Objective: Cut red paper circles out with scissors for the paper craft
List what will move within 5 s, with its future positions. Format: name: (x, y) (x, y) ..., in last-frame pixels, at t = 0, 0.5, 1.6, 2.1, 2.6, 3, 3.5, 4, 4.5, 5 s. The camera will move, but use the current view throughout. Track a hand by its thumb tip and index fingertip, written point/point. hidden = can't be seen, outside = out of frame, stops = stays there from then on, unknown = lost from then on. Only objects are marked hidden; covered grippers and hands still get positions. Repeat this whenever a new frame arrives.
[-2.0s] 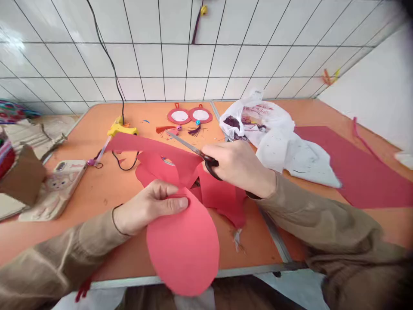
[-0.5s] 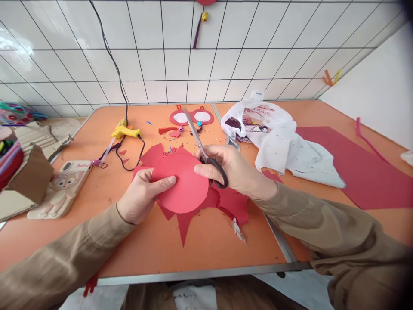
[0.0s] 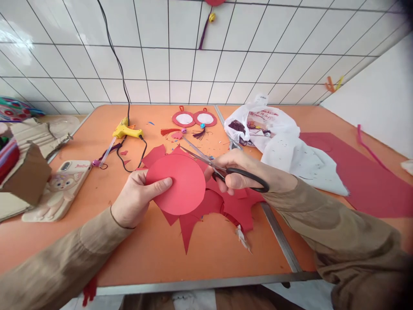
red paper circle: (177, 184) (178, 188) (180, 191) stops
left hand: (175, 180)/(174, 179) (176, 181)/(177, 179) (179, 183)/(179, 185) (180, 185)/(180, 187) (180, 184)/(180, 187) (179, 184)/(179, 186) stops
right hand: (224, 184)/(209, 185) (217, 191)/(204, 188) (215, 195)/(212, 193) (215, 194)/(217, 192) (214, 194)/(222, 191) (213, 194)/(215, 193) (213, 196)/(212, 194) stops

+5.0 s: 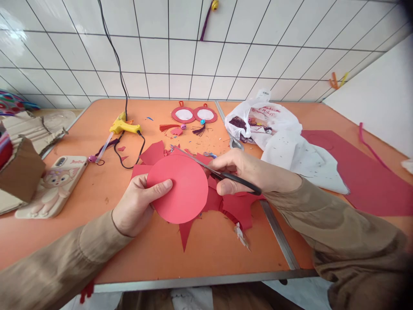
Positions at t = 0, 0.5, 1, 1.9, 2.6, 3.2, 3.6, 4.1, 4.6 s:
red paper circle: (178, 189) (179, 189) (177, 189) (177, 190) (175, 189) (173, 189) (174, 189) (173, 189) (170, 187)
left hand: (176, 179)/(176, 181) (177, 179)/(177, 181) (175, 179)/(175, 181) (174, 179)/(174, 181) (173, 179)/(172, 182) (171, 177)/(170, 179) (172, 178)/(172, 181) (169, 177)/(169, 180) (167, 174)/(167, 178)
right hand: (212, 195)/(211, 189) (211, 197)/(227, 187) (214, 194)/(218, 190) (212, 194)/(213, 189) (213, 194)/(212, 191) (217, 197)/(219, 191) stops

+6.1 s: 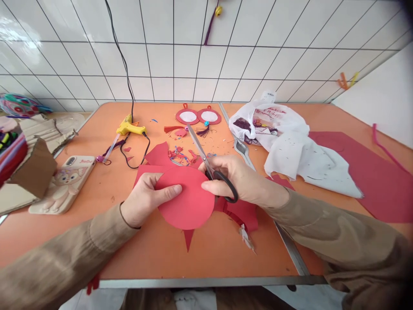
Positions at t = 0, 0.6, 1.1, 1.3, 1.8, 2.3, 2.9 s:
red paper circle: (185, 197) (186, 197) (185, 196) (185, 187) (183, 186) (179, 191) (182, 201)
black-handled scissors: (210, 169) (210, 166) (209, 163) (214, 158) (210, 162) (208, 165) (216, 180)
left hand: (183, 186)/(186, 186) (183, 189)/(186, 186) (185, 192)/(183, 197) (184, 188)/(184, 194) (181, 184)/(181, 187) (176, 179)/(175, 186) (179, 185)/(180, 192)
right hand: (200, 189)/(201, 183) (198, 182)/(204, 178) (197, 178)/(202, 175) (200, 173)/(207, 171) (198, 179)/(206, 174) (213, 182)/(203, 181) (222, 198)/(207, 199)

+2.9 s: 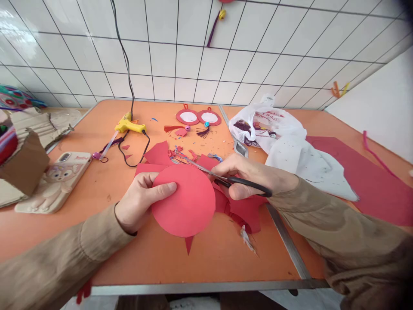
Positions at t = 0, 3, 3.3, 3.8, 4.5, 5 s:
right hand: (229, 197)/(210, 198) (227, 201)/(223, 199) (227, 204)/(221, 199) (228, 206)/(226, 198) stops

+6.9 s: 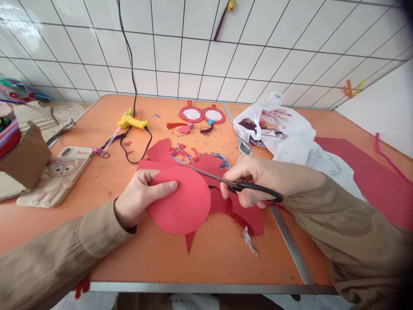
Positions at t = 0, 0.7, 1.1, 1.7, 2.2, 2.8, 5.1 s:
red paper circle: (181, 200) (179, 201) (178, 201) (177, 200) (180, 204) (186, 216) (187, 217)
black-handled scissors: (231, 183) (233, 184) (233, 184) (234, 183) (235, 189) (223, 189) hidden
left hand: (181, 182)/(179, 189) (179, 182)/(178, 188) (180, 181)/(178, 188) (180, 179)/(180, 184) (182, 184)/(180, 188) (189, 195)/(188, 200) (192, 196)/(191, 201)
right hand: (236, 213)/(232, 203) (232, 209)/(234, 203) (231, 208)/(234, 203) (234, 206)/(236, 201) (264, 223)/(230, 202) (238, 216)/(230, 205) unknown

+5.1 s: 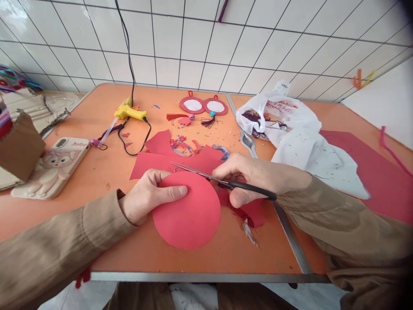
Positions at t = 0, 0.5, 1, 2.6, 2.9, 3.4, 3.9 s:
red paper circle: (187, 209) (187, 209) (187, 210) (187, 207) (180, 184) (189, 204) (191, 203)
black-handled scissors: hidden (223, 183) hidden hidden (252, 172) (235, 182) hidden
left hand: (192, 188)/(191, 194) (192, 187)/(191, 191) (193, 188)/(191, 193) (191, 185)/(188, 190) (179, 168)/(176, 174) (192, 185)/(189, 191) (189, 183)/(187, 187)

